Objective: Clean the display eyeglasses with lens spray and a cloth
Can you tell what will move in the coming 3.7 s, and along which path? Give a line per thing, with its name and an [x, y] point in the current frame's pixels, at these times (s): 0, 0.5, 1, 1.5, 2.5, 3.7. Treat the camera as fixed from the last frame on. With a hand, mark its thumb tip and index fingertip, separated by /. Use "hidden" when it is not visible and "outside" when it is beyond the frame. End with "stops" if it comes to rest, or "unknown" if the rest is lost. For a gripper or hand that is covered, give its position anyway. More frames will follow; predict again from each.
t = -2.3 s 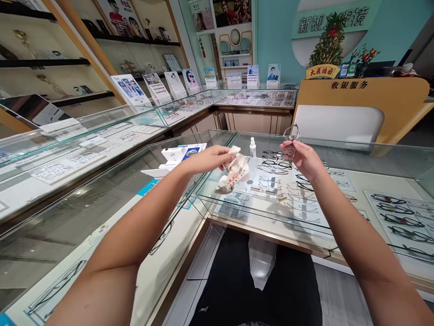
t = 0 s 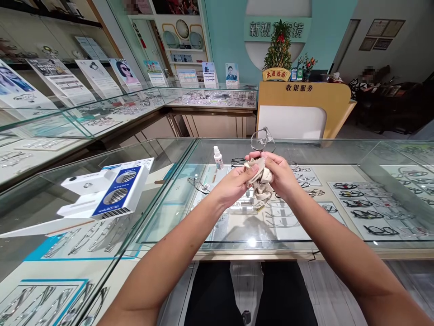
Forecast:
cream cleaning cloth with red print: [260, 181] [253, 173] [256, 175] [251, 173] [257, 174] [249, 179]
thin round-framed eyeglasses: [260, 150] [258, 152] [258, 152] [257, 152] [261, 149] [254, 169]
left hand: [261, 164]/[259, 179] [262, 163]/[255, 167] [259, 163]/[257, 171] [264, 167]/[258, 162] [255, 159]/[250, 174] [256, 162]/[245, 161]
right hand: [260, 154]/[251, 157] [255, 157]/[244, 159] [261, 152]/[249, 154] [257, 155]/[247, 158] [263, 152]/[254, 155] [252, 166]/[248, 174]

